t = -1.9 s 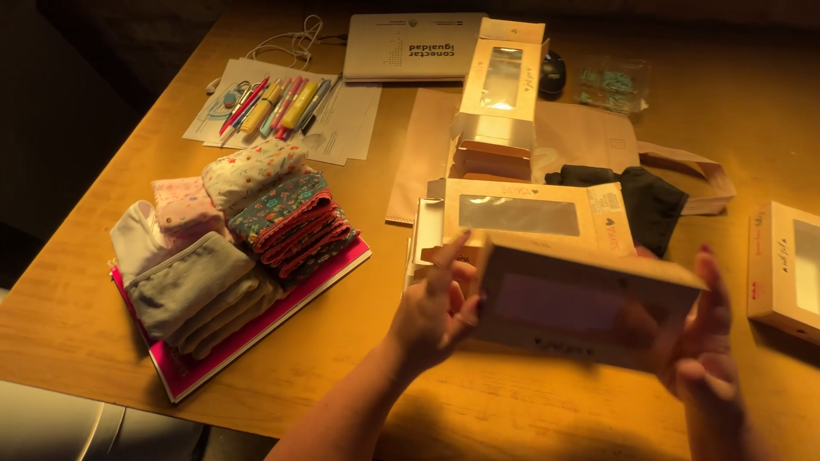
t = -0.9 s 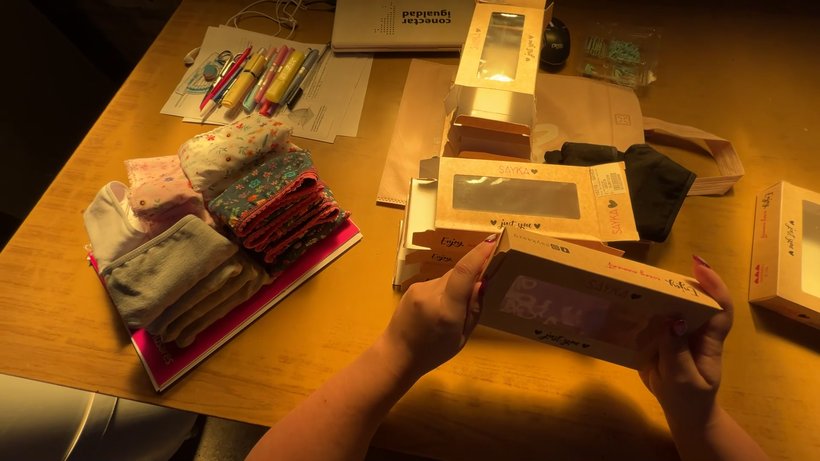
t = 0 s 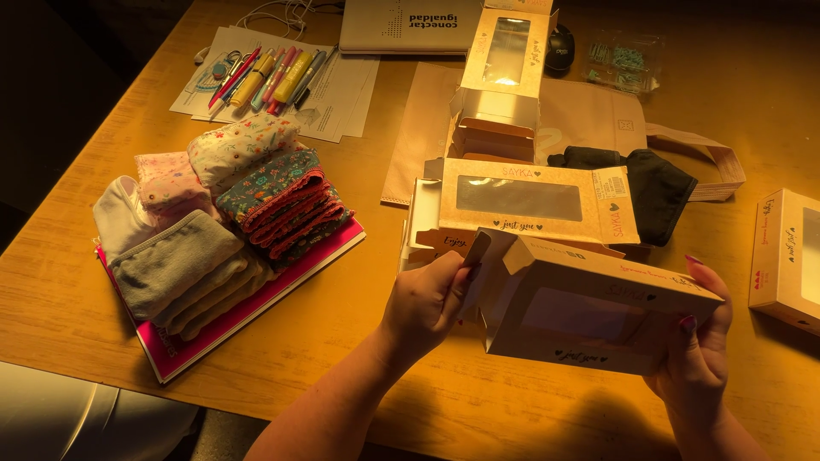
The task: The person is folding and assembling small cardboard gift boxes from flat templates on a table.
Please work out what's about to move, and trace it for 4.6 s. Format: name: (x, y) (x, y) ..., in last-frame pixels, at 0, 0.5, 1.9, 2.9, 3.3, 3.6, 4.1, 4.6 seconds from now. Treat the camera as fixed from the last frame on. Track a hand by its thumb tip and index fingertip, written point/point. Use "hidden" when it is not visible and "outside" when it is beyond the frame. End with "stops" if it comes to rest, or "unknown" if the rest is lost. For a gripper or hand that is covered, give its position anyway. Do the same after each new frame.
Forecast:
kraft cardboard gift box with window: (600, 305) (599, 314) (578, 328) (617, 283) (627, 287) (601, 312) (592, 318) (593, 331)
left hand: (464, 273)/(465, 288) (484, 301)/(458, 292) (482, 281)/(496, 278) (502, 300)/(506, 299) (472, 276)/(475, 243) (454, 258)/(472, 261) (458, 265)/(448, 266) (495, 308)/(488, 308)
right hand: (689, 320)/(695, 272) (693, 324)/(697, 274) (670, 331)/(678, 276) (712, 305)/(714, 261) (722, 309)/(727, 267) (694, 321)/(695, 271) (687, 326)/(685, 274) (682, 340)/(696, 288)

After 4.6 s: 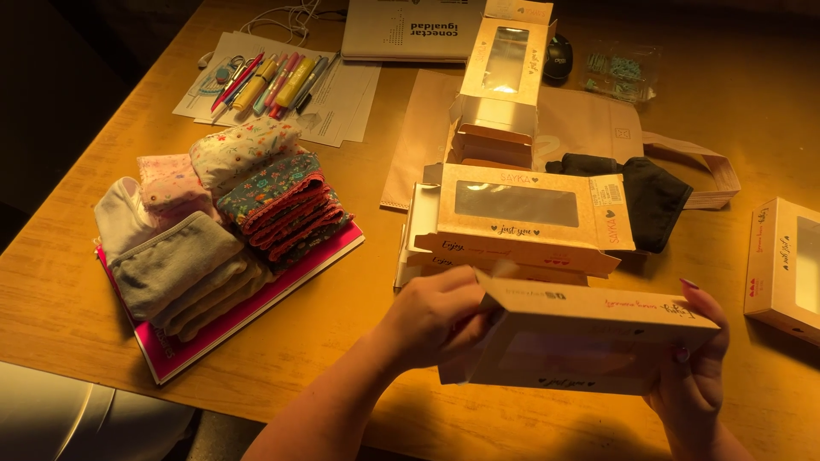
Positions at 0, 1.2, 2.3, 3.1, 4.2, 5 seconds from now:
kraft cardboard gift box with window: (589, 336) (562, 309) (560, 302) (539, 289) (564, 331) (557, 304)
left hand: (492, 311)/(485, 311) (541, 354)/(563, 341) (540, 345)/(557, 337) (528, 326)/(538, 322) (550, 375)/(559, 364) (545, 345)/(555, 340)
right hand: (677, 345)/(691, 294) (643, 371)/(648, 364) (645, 376)/(675, 377) (650, 380)/(644, 389) (643, 414)/(649, 415) (660, 357)/(671, 337)

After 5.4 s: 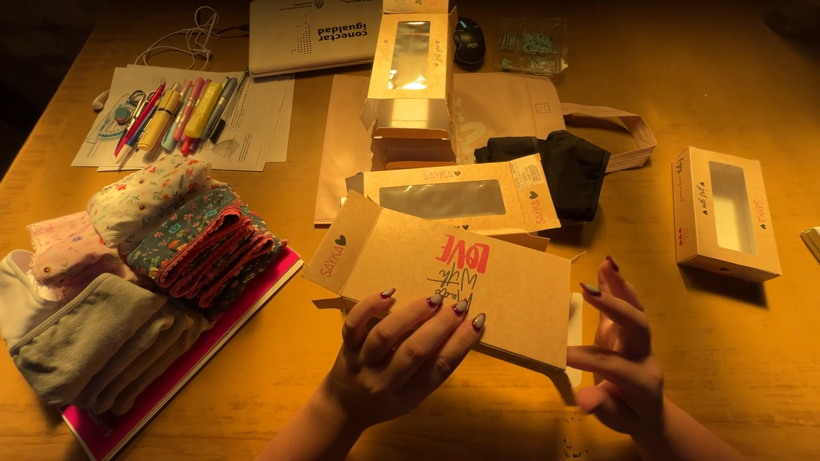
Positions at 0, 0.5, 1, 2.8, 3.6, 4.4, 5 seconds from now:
kraft cardboard gift box with window: (459, 289) (466, 296) (532, 308) (439, 198) stops
kraft cardboard gift box with window: (726, 213) (726, 213) (726, 213) (673, 208) (529, 292) stops
left hand: (472, 329)/(479, 322) (468, 343)/(472, 331) (441, 369)/(435, 374) (387, 318)/(394, 266) (427, 331)/(416, 266) (413, 311)/(408, 262) (413, 312)/(410, 264)
right hand: (582, 407)/(565, 365) (587, 412)/(562, 376) (641, 315)/(655, 340) (769, 258)/(748, 229) (620, 292)/(653, 234) (613, 295)/(607, 261) (620, 293)/(611, 266)

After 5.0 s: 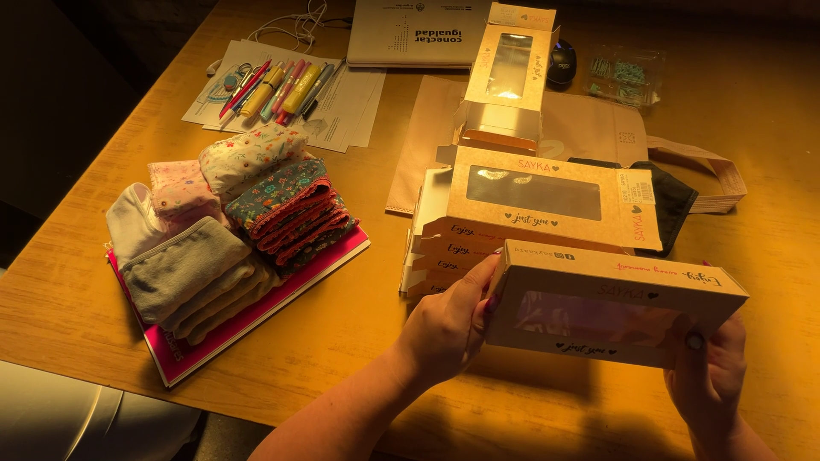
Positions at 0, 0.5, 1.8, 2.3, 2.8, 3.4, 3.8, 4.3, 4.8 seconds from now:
kraft cardboard gift box with window: (612, 305) (610, 311) (613, 345) (615, 317) (603, 325) (668, 297) (656, 297) (646, 324) (547, 346)
left hand: (487, 303)/(490, 258) (476, 292)/(466, 300) (488, 343)/(497, 346) (484, 304)/(482, 293) (479, 287)/(495, 282) (500, 320)/(518, 306) (521, 335)/(520, 315) (493, 337)/(488, 312) (535, 366)/(544, 349)
right hand: (694, 331)/(686, 302) (699, 331)/(680, 304) (706, 354)/(703, 293) (704, 341)/(704, 302) (698, 341)/(683, 313) (774, 324)/(751, 291) (751, 313)/(723, 316) (712, 379)/(726, 333) (642, 398)/(642, 388)

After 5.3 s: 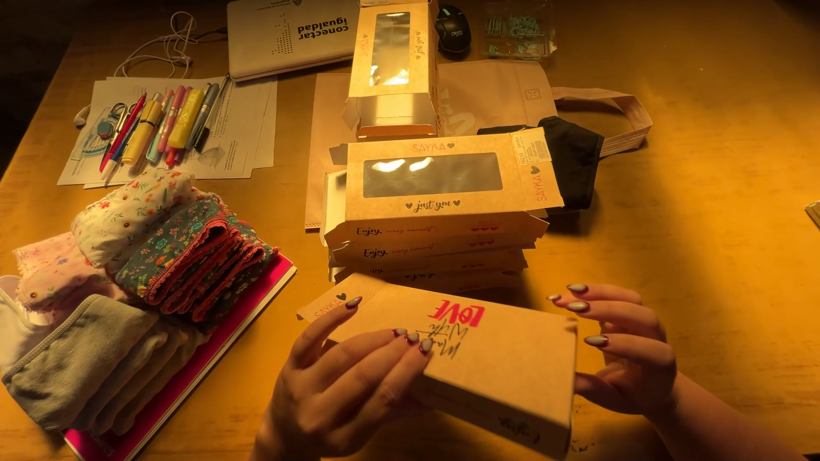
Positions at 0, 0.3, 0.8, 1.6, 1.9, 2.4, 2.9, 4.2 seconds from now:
kraft cardboard gift box with window: (455, 359) (451, 351) (449, 346) (447, 339) (450, 340) (455, 342) (457, 346) (468, 343)
left hand: (413, 386)/(425, 354) (419, 376)/(423, 344) (419, 376)/(425, 337) (427, 381)/(418, 327) (432, 380)/(416, 322) (436, 387)/(421, 325) (434, 392)/(419, 330) (466, 379)/(451, 329)
right hand: (575, 385)/(602, 343) (567, 381)/(579, 336) (570, 368)/(582, 340) (594, 362)/(568, 349) (595, 369)/(577, 354) (580, 401)/(556, 359) (590, 365)/(574, 339) (597, 343)/(553, 349)

